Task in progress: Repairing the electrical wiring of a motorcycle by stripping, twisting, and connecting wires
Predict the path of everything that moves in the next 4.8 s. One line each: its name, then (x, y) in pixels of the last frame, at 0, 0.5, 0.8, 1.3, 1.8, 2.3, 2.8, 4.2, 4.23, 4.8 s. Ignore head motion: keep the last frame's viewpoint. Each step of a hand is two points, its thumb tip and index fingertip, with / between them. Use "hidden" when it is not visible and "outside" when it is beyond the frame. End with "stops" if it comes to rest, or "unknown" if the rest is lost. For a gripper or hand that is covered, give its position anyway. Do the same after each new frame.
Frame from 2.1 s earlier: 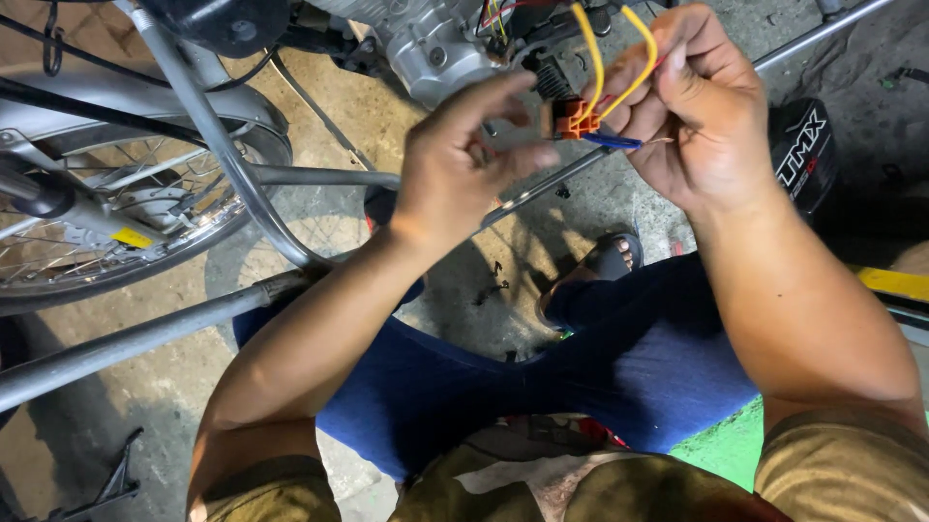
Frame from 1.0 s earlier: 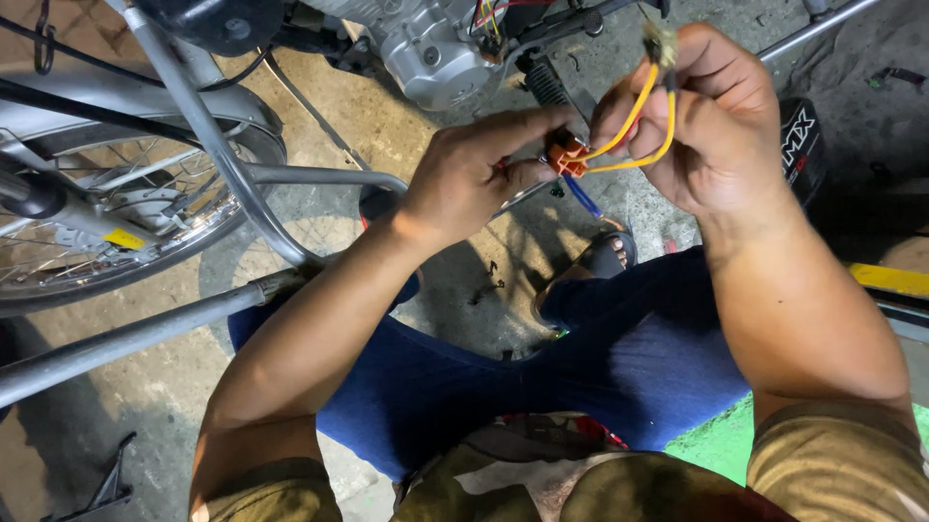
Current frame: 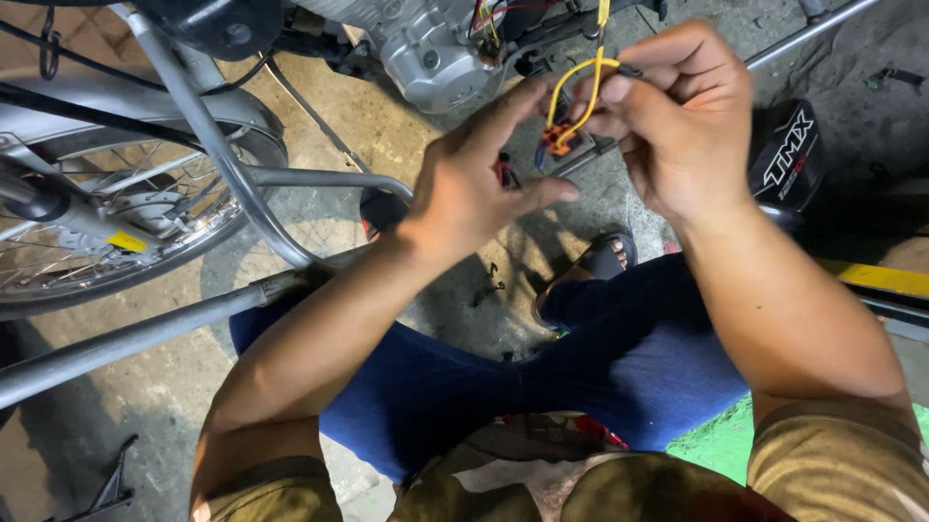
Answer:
orange relay socket with yellow, red and blue wires: (557, 139) (520, 149) (515, 146) (559, 132) (567, 144) (568, 143) (550, 106) (587, 24) (587, 18) outside
left hand: (575, 205)/(539, 83) (547, 149)/(538, 90) (535, 141)/(529, 111) (547, 151)/(571, 148) (558, 170)/(548, 93) (554, 165)/(563, 121) (544, 126)/(545, 85) (560, 8)/(570, 24) (557, 6)/(568, 19) outside
right hand: (601, 87)/(629, 62) (586, 100)/(614, 78) (596, 93)/(624, 70) (611, 72)/(632, 59) (627, 72)/(646, 57) (631, 66)/(649, 50) (616, 49)/(642, 40) outside outside outside

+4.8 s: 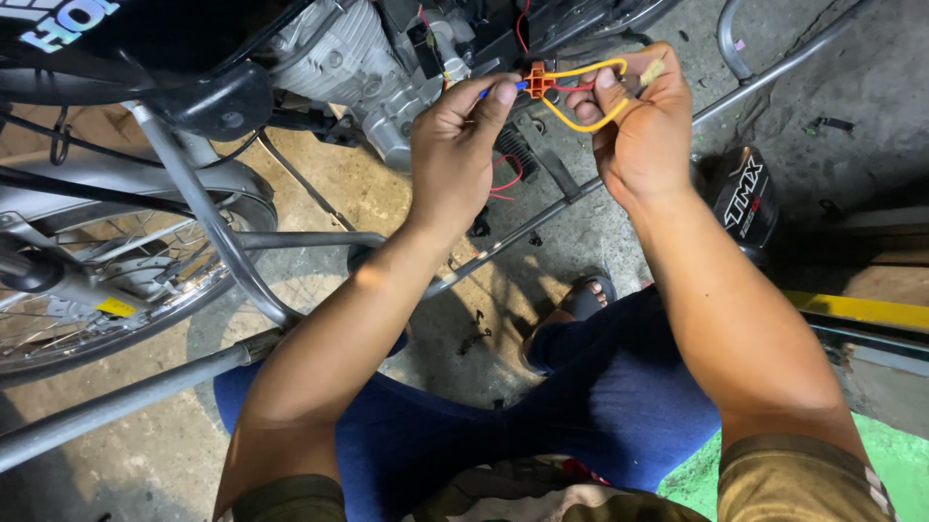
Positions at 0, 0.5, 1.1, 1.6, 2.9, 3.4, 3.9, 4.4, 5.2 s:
orange relay socket with yellow, red and blue wires: (537, 81) (548, 70) (543, 68) (525, 108) (508, 116) (487, 171) stops
left hand: (508, 91)/(518, 81) (513, 92)/(524, 75) (505, 88)/(518, 67) (502, 103)/(514, 109) (487, 107)/(494, 112) (452, 160)/(459, 164) (429, 157)/(440, 168) stops
right hand: (595, 69)/(619, 75) (601, 73)/(627, 74) (597, 76)/(622, 75) (587, 104)/(581, 75) (543, 151)/(539, 149) (530, 156)/(523, 151) (534, 152)/(527, 152) (544, 155)/(529, 154) (544, 153)/(532, 158)

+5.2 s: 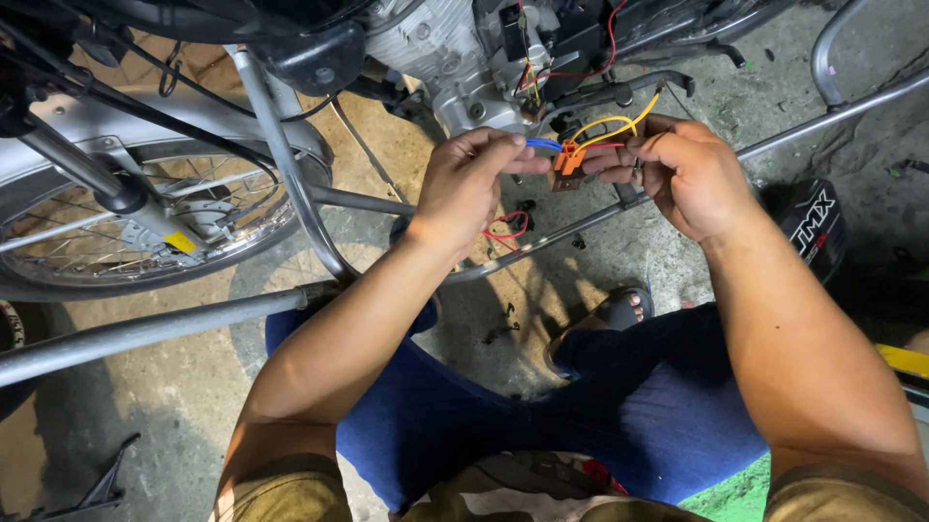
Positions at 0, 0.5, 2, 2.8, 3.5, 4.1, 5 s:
orange relay socket with yellow, red and blue wires: (568, 158) (568, 158) (569, 158) (563, 152) (557, 147) (556, 144) (549, 157)
right hand: (631, 148)/(617, 151) (629, 146)/(616, 149) (628, 144)/(621, 157) (622, 147)/(608, 147) (611, 160)/(602, 148) (610, 159)/(602, 147) (618, 138)/(612, 121)

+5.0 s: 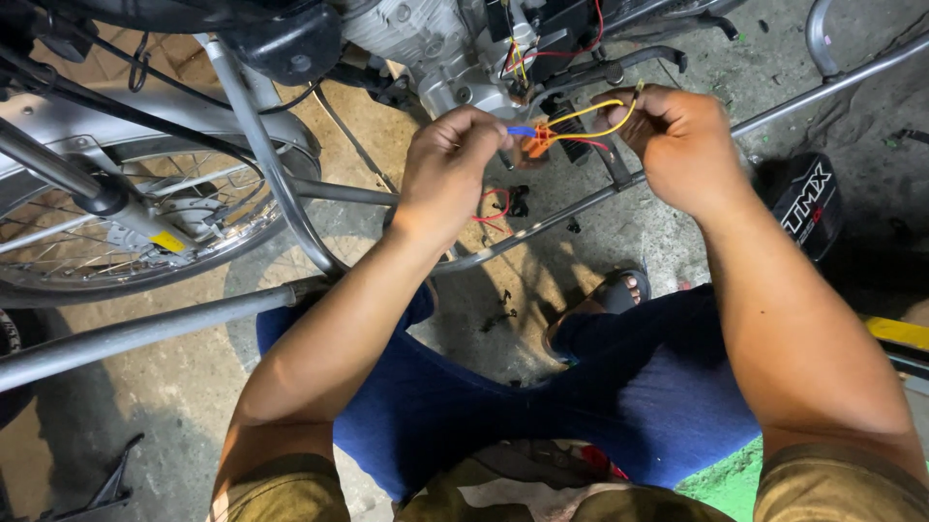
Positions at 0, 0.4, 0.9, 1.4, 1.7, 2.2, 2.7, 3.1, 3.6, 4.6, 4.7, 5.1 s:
orange relay socket with yellow, red and blue wires: (539, 141) (552, 165) (567, 197) (569, 210) (568, 212) (568, 216) (568, 212) (565, 210) stops
left hand: (496, 128)/(507, 143) (507, 139)/(498, 161) (524, 163)/(513, 181) (530, 175)/(517, 189) stops
right hand: (609, 118)/(602, 100) (618, 113)/(605, 76) (616, 112)/(624, 100) (615, 117)/(616, 97) (620, 113)/(624, 98) (615, 116)/(614, 99) (619, 113)/(620, 111) (621, 115)/(621, 107) (626, 122)/(621, 106) (627, 121)/(624, 108) (629, 121)/(626, 107) (626, 129)/(622, 119)

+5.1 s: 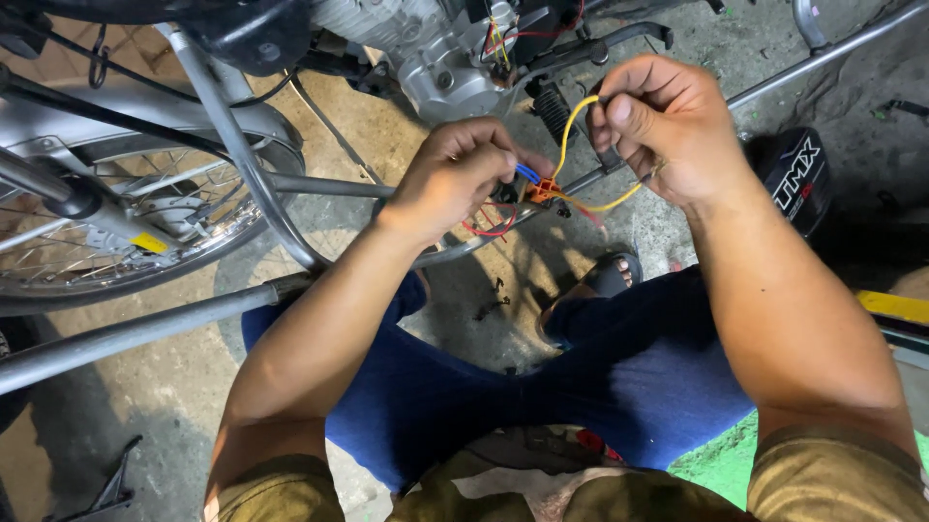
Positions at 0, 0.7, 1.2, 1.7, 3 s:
orange relay socket with yellow, red and blue wires: (543, 190) (514, 198) (516, 206) (501, 217) (497, 201)
left hand: (512, 161)/(500, 175) (536, 158)/(546, 160) (532, 163)/(533, 170) (528, 150)/(535, 164) (520, 141)/(525, 157)
right hand: (608, 108)/(604, 98) (551, 163)/(555, 147) (542, 161)/(544, 146) (544, 151)/(541, 118) (616, 63)/(600, 101)

